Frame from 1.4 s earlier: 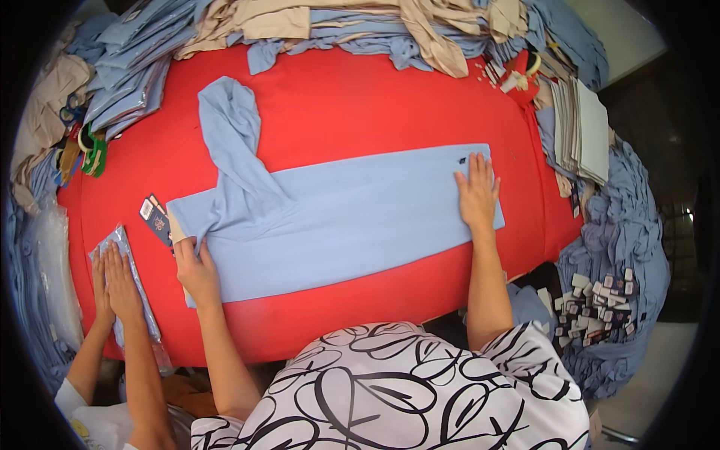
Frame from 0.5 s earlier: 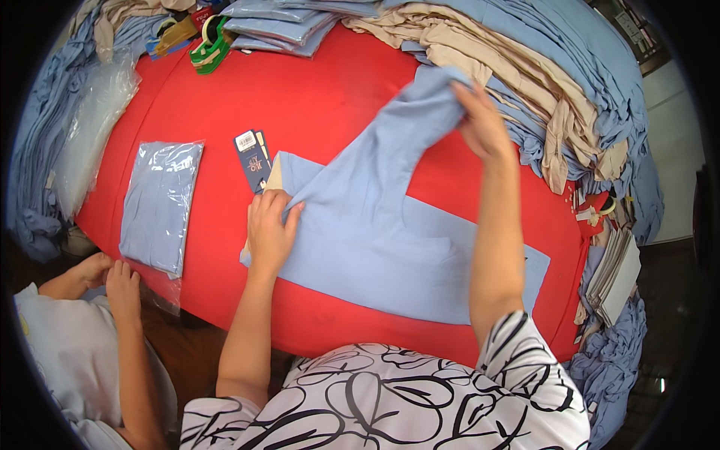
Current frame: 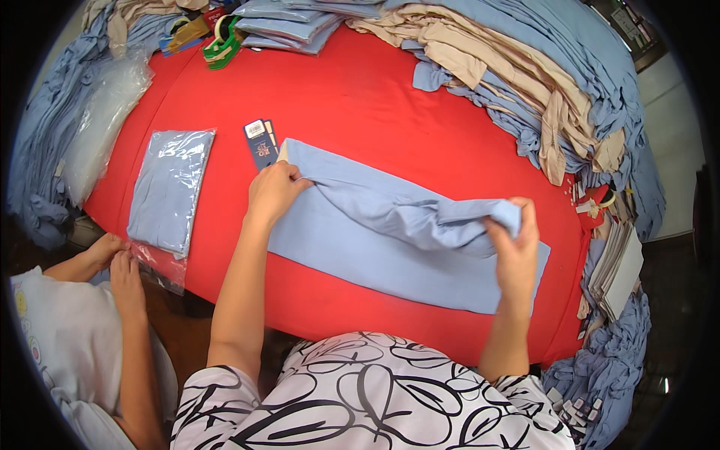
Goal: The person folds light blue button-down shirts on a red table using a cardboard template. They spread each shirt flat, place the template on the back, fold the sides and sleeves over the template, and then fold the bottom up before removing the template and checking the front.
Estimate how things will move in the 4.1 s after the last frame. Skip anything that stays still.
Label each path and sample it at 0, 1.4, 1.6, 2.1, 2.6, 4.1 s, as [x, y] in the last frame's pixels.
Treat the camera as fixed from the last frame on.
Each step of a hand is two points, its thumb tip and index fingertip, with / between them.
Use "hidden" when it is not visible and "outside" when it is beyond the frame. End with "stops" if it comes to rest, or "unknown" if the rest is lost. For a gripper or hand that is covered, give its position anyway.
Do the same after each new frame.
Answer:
left hand: [307, 183]/[293, 186] [323, 212]/[306, 206] [332, 236]/[324, 222] [321, 211]/[318, 206] [323, 184]/[315, 185] [432, 219]/[430, 195]
right hand: [479, 224]/[492, 205] [411, 248]/[406, 242] [392, 206]/[392, 197] [388, 184]/[391, 185] [393, 248]/[396, 245] [541, 283]/[547, 280]

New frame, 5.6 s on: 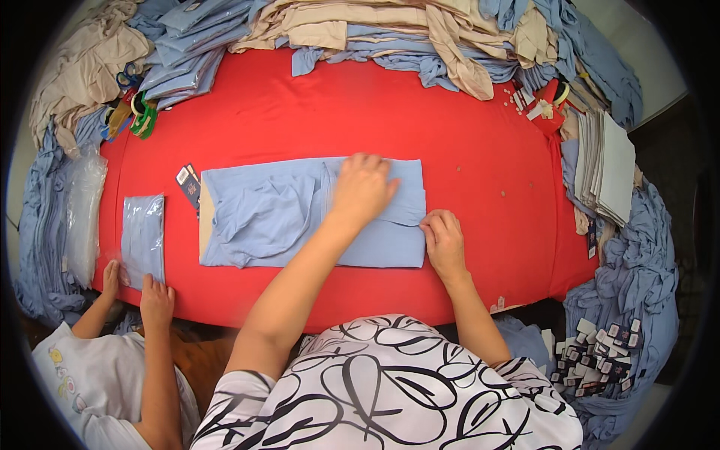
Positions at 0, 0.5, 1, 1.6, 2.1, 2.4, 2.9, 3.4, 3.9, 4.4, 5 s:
light blue button-down shirt: [311, 211] [314, 211] [285, 213] [260, 216] [368, 220] [376, 210] [378, 215] [376, 213] [376, 219] stops
left hand: [393, 181]/[390, 161] [427, 174]/[412, 167] [374, 198]/[366, 198] [216, 214]/[208, 216] [342, 270]/[338, 268] [346, 275]/[338, 268] [328, 244]/[324, 247] [329, 249]/[325, 246] [329, 259]/[327, 254] stops
right hand: [425, 225]/[427, 223] [419, 208]/[423, 191] [378, 235]/[365, 209] [389, 214]/[378, 207] [336, 204]/[338, 168] [349, 251]/[341, 220] [427, 257]/[433, 252] [412, 257]/[416, 256] [405, 267]/[416, 264] [402, 278]/[408, 286] [402, 282]/[413, 288]

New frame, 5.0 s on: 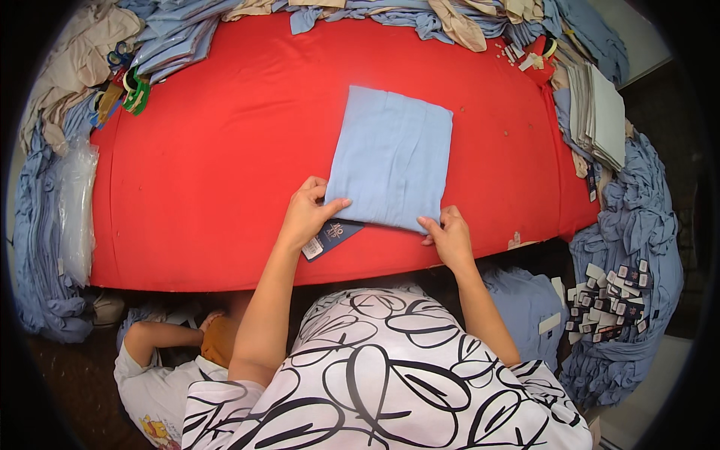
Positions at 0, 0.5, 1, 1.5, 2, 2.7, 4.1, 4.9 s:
light blue button-down shirt: [390, 159] [382, 155] [386, 152] [393, 149] [361, 168] [348, 175] [291, 186] [141, 157]
left hand: [346, 203]/[340, 198] [394, 234]/[401, 210] [350, 205]/[331, 186] [348, 183]/[331, 164] [294, 101]/[293, 96] [335, 174]/[327, 164] [250, 133]/[244, 116] [183, 37]/[185, 26]
right hand: [420, 218]/[431, 226] [396, 156]/[410, 128] [405, 215]/[404, 188] [430, 229]/[413, 220] [416, 104]/[395, 94] [359, 145]/[360, 133] [327, 120]/[327, 111] outside

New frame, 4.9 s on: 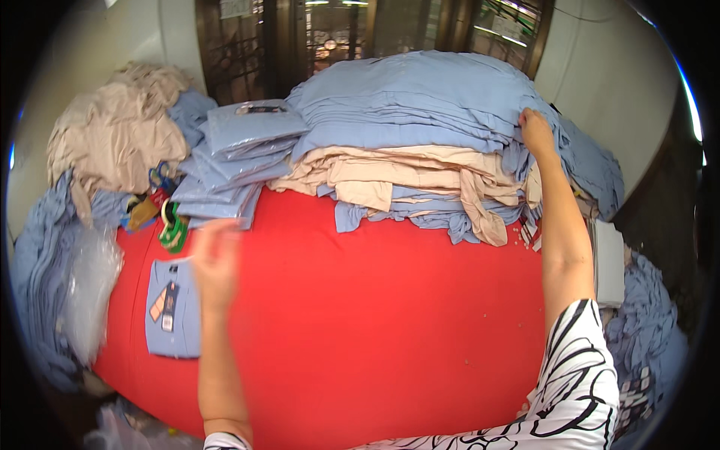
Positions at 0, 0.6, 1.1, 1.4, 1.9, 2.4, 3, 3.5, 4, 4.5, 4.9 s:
light blue button-down shirt: [422, 81] [437, 93] [363, 346] [369, 353] [413, 357] [425, 270] [409, 274] [400, 332] [388, 339] [400, 349] [396, 344]
left hand: [235, 236]/[237, 222] [416, 406]/[418, 365] [355, 396]/[342, 378] [347, 426]/[341, 427] outside/[362, 444] unknown
right hand: [522, 122]/[519, 110] [570, 163]/[569, 160] [513, 371]/[511, 362] [481, 389]/[486, 379] [579, 348]/[572, 340] [651, 196]/[645, 177] [582, 329]/[580, 316] [512, 360]/[517, 346] [497, 297]/[499, 290] [494, 285]/[498, 277] [501, 250]/[505, 241]

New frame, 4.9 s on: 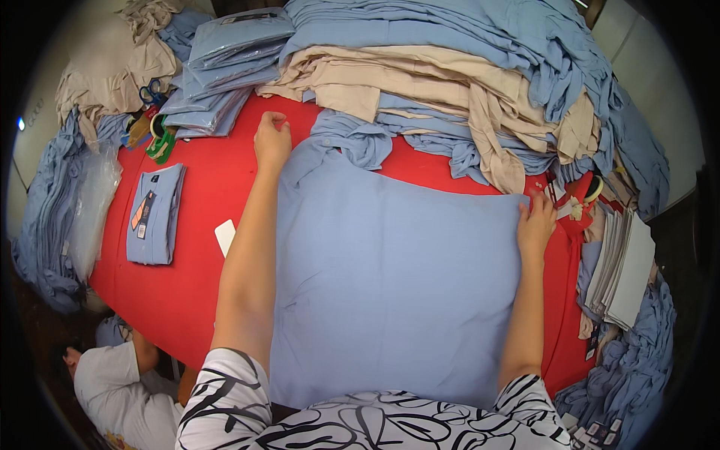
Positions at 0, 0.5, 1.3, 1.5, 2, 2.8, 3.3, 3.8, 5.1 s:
light blue button-down shirt: [388, 281] [381, 275] [384, 275] [380, 275] [381, 275] [381, 275] [381, 275] [362, 262] [323, 303]
cardboard folding template: hidden hidden hidden hidden hidden [641, 269] [569, 204] [316, 308] [244, 310]
left hand: [286, 126]/[287, 122] [270, 157]/[264, 143] [237, 219]/[228, 214] [224, 222]/[214, 215] [244, 311]/[226, 290] [217, 338]/[207, 328] [226, 262]/[216, 251] [225, 233]/[222, 221] [285, 300]/[256, 277]
right hand: [523, 206]/[530, 197] [511, 206]/[521, 191] [532, 296]/[538, 293] [534, 297]/[542, 290] [509, 360]/[527, 346] [619, 275]/[635, 269] [627, 270]/[621, 250] [382, 258]/[380, 249] [307, 249]/[297, 235]

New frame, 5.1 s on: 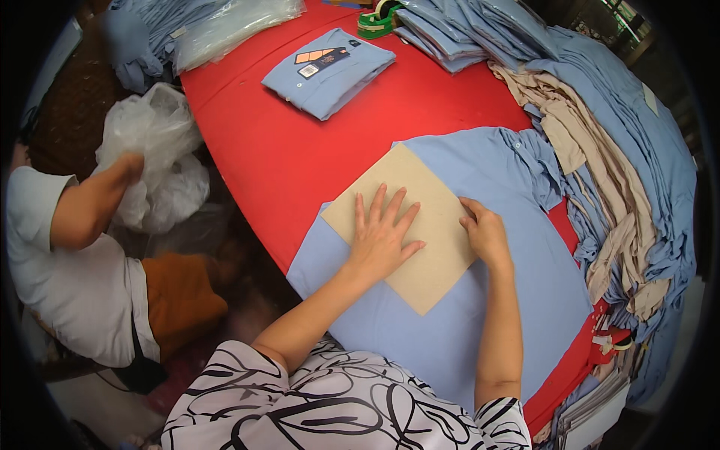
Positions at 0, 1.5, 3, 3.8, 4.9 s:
light blue button-down shirt: [456, 270] [436, 287] [446, 326] [437, 318] [436, 322]
cardboard folding template: [405, 225] [378, 196] stops
left hand: [420, 242]/[416, 205] [399, 232]/[395, 189] [367, 223]/[393, 215] [374, 241]/[395, 220] [374, 250]/[391, 205]
right hand: [466, 219]/[464, 201] [402, 207]/[405, 181] [546, 365]/[559, 362] [401, 402]/[414, 382] [511, 345]/[516, 339]

